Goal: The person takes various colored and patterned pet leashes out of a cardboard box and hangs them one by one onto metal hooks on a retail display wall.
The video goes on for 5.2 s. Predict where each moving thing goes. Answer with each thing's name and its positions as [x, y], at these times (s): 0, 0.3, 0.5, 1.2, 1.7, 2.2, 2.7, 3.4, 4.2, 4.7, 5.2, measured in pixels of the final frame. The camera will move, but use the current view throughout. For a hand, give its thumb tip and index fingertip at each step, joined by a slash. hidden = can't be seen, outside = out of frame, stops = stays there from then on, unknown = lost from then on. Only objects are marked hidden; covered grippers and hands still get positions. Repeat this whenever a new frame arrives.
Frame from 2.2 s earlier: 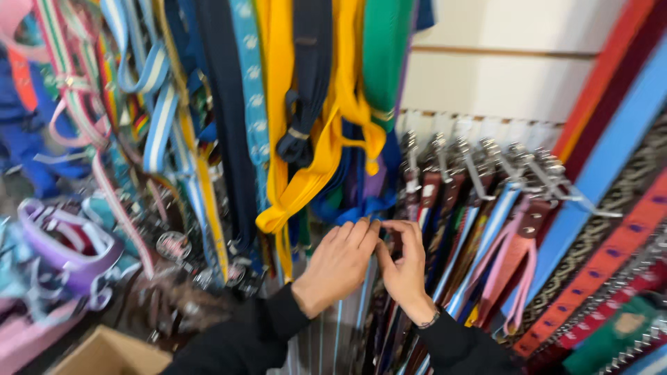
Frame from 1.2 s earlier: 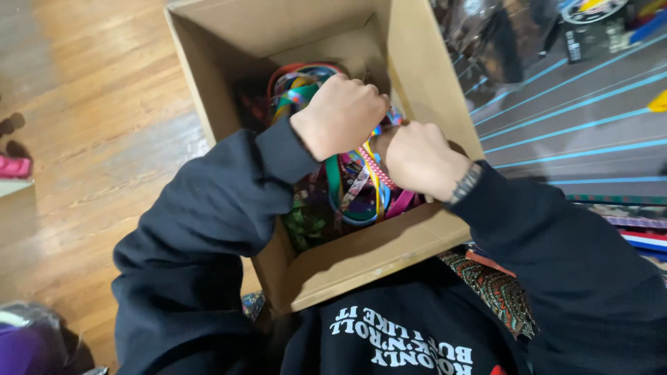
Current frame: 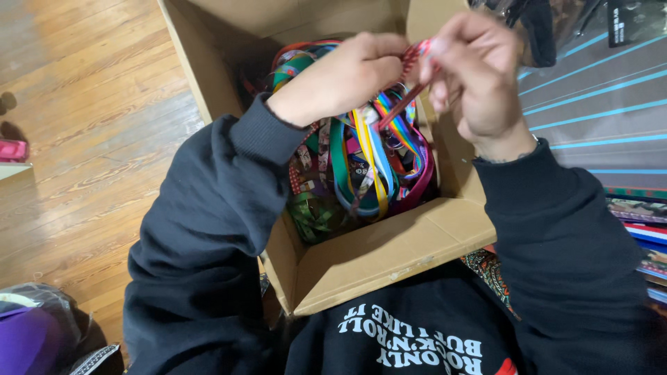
red checkered leash: [411, 65] [423, 59] [396, 51] [466, 72] [378, 35] [399, 80] [449, 68] [376, 47] [377, 58] [417, 137] [508, 187]
left hand: [394, 72]/[400, 81] [422, 105]/[407, 112] [414, 58]/[405, 85] [412, 112]/[402, 106] [406, 33]/[399, 78] [404, 41]/[392, 77] [423, 109]/[405, 119] [392, 20]/[405, 47] [396, 74]/[382, 94] [427, 174]/[394, 158] [501, 216]/[468, 197]
right hand: [424, 50]/[429, 63] [456, 23]/[453, 28] [417, 72]/[406, 51] [501, 8]/[484, 20] [373, 119]/[367, 121] [419, 65]/[408, 88] [472, 33]/[436, 41] [385, 131]/[374, 116] [398, 153]/[393, 128] [453, 170]/[456, 157] [529, 204]/[568, 195]

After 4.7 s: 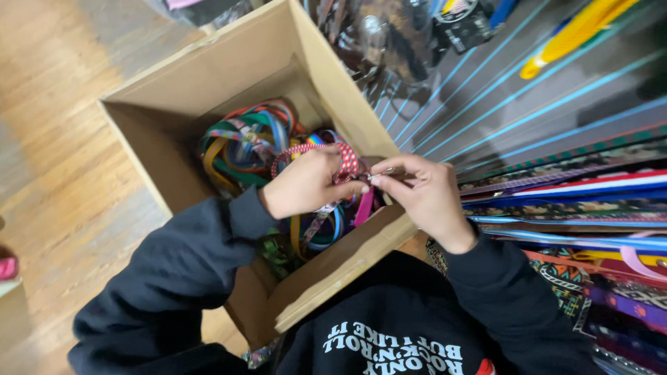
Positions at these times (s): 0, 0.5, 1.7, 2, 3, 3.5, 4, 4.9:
red checkered leash: [339, 159] [413, 180] outside outside outside outside outside hidden
left hand: [362, 189]/[333, 183] [425, 206]/[395, 197] outside outside outside outside [593, 167]/[595, 150] [313, 171]/[306, 175]
right hand: [378, 179]/[375, 168] [439, 190]/[462, 173] outside unknown

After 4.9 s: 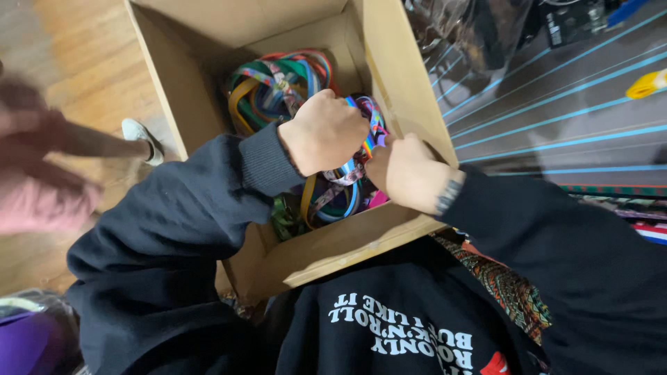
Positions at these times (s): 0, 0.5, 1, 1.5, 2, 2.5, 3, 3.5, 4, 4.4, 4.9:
pink and white printed leash: [342, 177] [338, 194] [382, 128] [371, 72] [446, 89] [363, 87] [424, 92] [385, 112] [406, 124] [426, 139] [548, 241]
left hand: [355, 135]/[346, 138] [347, 121]/[345, 135] [392, 166]/[370, 162] [391, 84]/[394, 100] [397, 160]/[375, 167] [398, 93]/[406, 136] [399, 170]/[392, 156] [407, 125]/[402, 149] [428, 141]/[416, 165] [462, 174]/[420, 180] [530, 273]/[565, 239]
right hand: [381, 169]/[379, 170] [369, 181]/[370, 187] [392, 126]/[392, 114] [386, 165]/[392, 174] [469, 68]/[452, 64] [369, 156]/[366, 169] [440, 72]/[426, 70] [394, 162]/[415, 151] [378, 213]/[383, 207] [466, 196]/[480, 193] [573, 255]/[576, 251]

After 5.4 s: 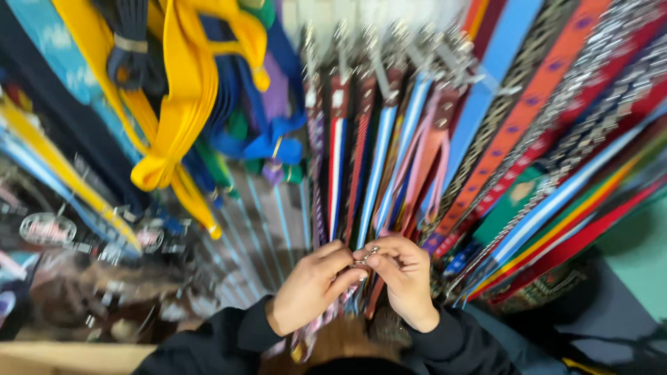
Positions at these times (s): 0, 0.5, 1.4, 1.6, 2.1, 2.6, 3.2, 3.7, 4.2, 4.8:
pink and white printed leash: [325, 312] [384, 229] [417, 170] [405, 171] [385, 171] [375, 213] hidden hidden hidden hidden
left hand: [363, 274]/[353, 274] [416, 163]/[397, 175] [416, 106]/[412, 119] [409, 111]/[407, 96] [391, 102]/[394, 70] [357, 155]/[366, 138] [173, 337]/[179, 336] outside outside outside
right hand: [369, 257]/[368, 251] [420, 143]/[425, 126] [426, 84]/[436, 73] [415, 89]/[422, 76] [404, 96]/[401, 60] [379, 149]/[374, 110] [217, 315]/[186, 303] outside outside outside

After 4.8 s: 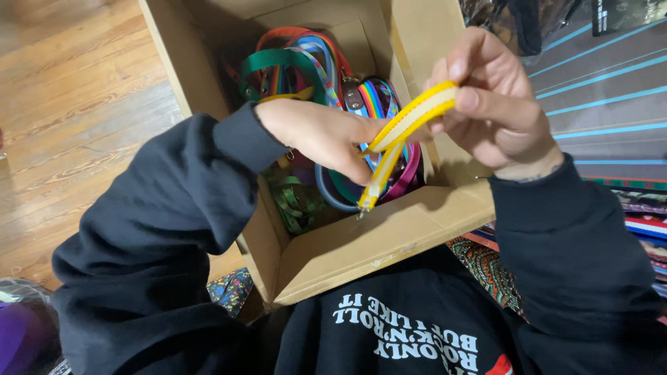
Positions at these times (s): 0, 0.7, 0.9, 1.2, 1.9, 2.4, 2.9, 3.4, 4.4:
yellow leash with white stripe: [406, 120] [377, 78] [402, 117] [415, 103] [387, 110] [464, 143] [527, 152] outside outside
left hand: [374, 144]/[403, 121] [397, 86]/[399, 88] [359, 161]/[367, 134] [318, 138]/[317, 129] [376, 66]/[379, 51] [445, 152]/[437, 143] [599, 236]/[570, 220] outside outside
right hand: [451, 105]/[452, 84] [371, 141]/[369, 142] [395, 97]/[385, 100] [416, 87]/[403, 106] [413, 145]/[407, 119] [488, 148]/[499, 135] [652, 242]/outside outside unknown

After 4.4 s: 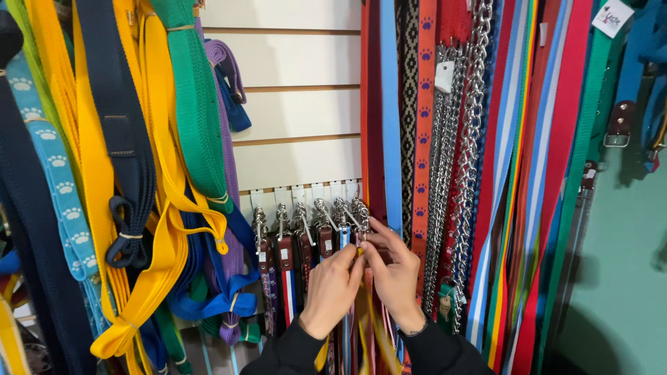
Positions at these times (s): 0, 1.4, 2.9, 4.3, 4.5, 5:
yellow leash with white stripe: [367, 312] [374, 333] [323, 322] hidden hidden hidden
left hand: [362, 259]/[352, 268] [343, 255]/[352, 227] outside outside outside outside
right hand: [366, 245]/[371, 220] [358, 262]/[350, 233] outside outside outside outside

